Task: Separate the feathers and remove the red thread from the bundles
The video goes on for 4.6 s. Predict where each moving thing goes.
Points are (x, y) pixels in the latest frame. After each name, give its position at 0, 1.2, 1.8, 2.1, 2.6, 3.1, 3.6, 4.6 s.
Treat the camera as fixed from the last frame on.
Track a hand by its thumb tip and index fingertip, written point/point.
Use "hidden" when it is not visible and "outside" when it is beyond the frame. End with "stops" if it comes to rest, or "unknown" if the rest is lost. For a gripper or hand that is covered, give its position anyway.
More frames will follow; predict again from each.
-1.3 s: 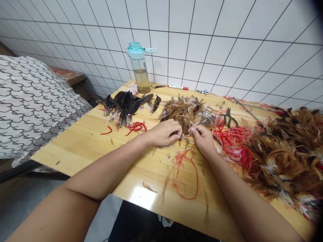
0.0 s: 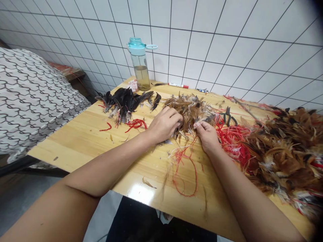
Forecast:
small bunch of brown feathers: (191, 124) (184, 129) (184, 130) (183, 130) (188, 126) (187, 126) (182, 131) (182, 131)
left hand: (179, 122)/(180, 121) (187, 127)/(183, 127) (188, 129)/(184, 127) (184, 125)/(183, 122) (175, 135)/(170, 133) (176, 128)/(176, 125) (185, 129)/(180, 128) (184, 130)/(181, 128)
right hand: (193, 123)/(193, 128) (187, 128)/(186, 133) (185, 129)/(186, 134) (184, 129)/(186, 134) (191, 125)/(193, 131) (190, 126)/(191, 131) (185, 129)/(186, 134) (183, 131)/(183, 135)

